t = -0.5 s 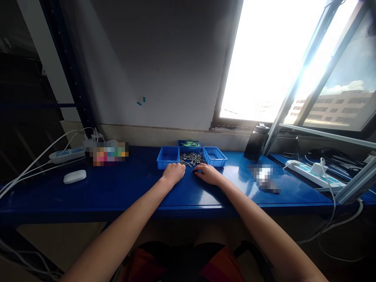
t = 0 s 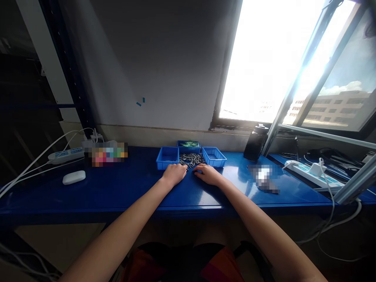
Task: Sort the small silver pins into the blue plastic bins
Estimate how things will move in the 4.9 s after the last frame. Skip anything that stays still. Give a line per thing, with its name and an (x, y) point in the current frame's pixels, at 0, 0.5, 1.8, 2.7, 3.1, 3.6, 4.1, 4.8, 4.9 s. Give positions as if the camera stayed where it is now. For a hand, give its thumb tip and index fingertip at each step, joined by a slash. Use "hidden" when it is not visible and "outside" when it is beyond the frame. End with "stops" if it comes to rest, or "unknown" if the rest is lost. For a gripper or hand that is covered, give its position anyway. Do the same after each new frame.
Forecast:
left hand: (187, 171)/(184, 171) (186, 170)/(181, 170) (192, 173)/(190, 171) (191, 172)/(189, 173) (191, 172)/(188, 174) (194, 171)/(193, 170) stops

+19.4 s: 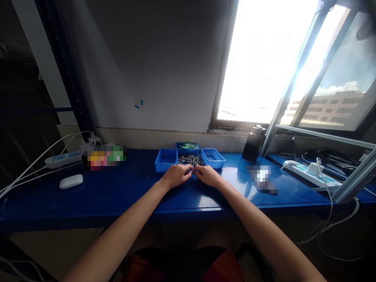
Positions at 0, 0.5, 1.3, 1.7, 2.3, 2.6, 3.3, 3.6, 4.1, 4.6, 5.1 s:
left hand: (192, 173)/(194, 170) (193, 176)/(197, 171) (193, 176)/(196, 171) (191, 173)/(192, 171) (191, 171)/(190, 170) (194, 172)/(195, 171) (186, 170)/(184, 170) (185, 173)/(183, 171) (186, 175)/(186, 176) (188, 175)/(189, 176) (191, 174)/(190, 176)
right hand: (195, 173)/(195, 173) (195, 174)/(197, 175) (195, 175)/(196, 176) (194, 174)/(196, 174) (195, 172)/(195, 173) (195, 173)/(194, 174) (196, 173)/(193, 169) (194, 173)/(190, 166) (194, 173)/(190, 171) stops

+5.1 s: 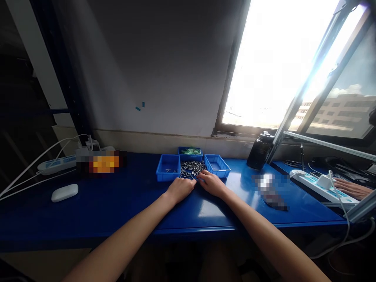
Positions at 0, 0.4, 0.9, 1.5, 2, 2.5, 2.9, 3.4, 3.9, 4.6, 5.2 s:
right hand: (201, 181)/(196, 179) (200, 186)/(198, 186) (198, 183)/(199, 187) (196, 182)/(197, 185) (197, 185)/(197, 187) (197, 186)/(196, 187) (197, 186)/(197, 187) (195, 184)/(197, 185) (197, 183)/(198, 185) (197, 186)/(198, 188) (197, 186)/(197, 188)

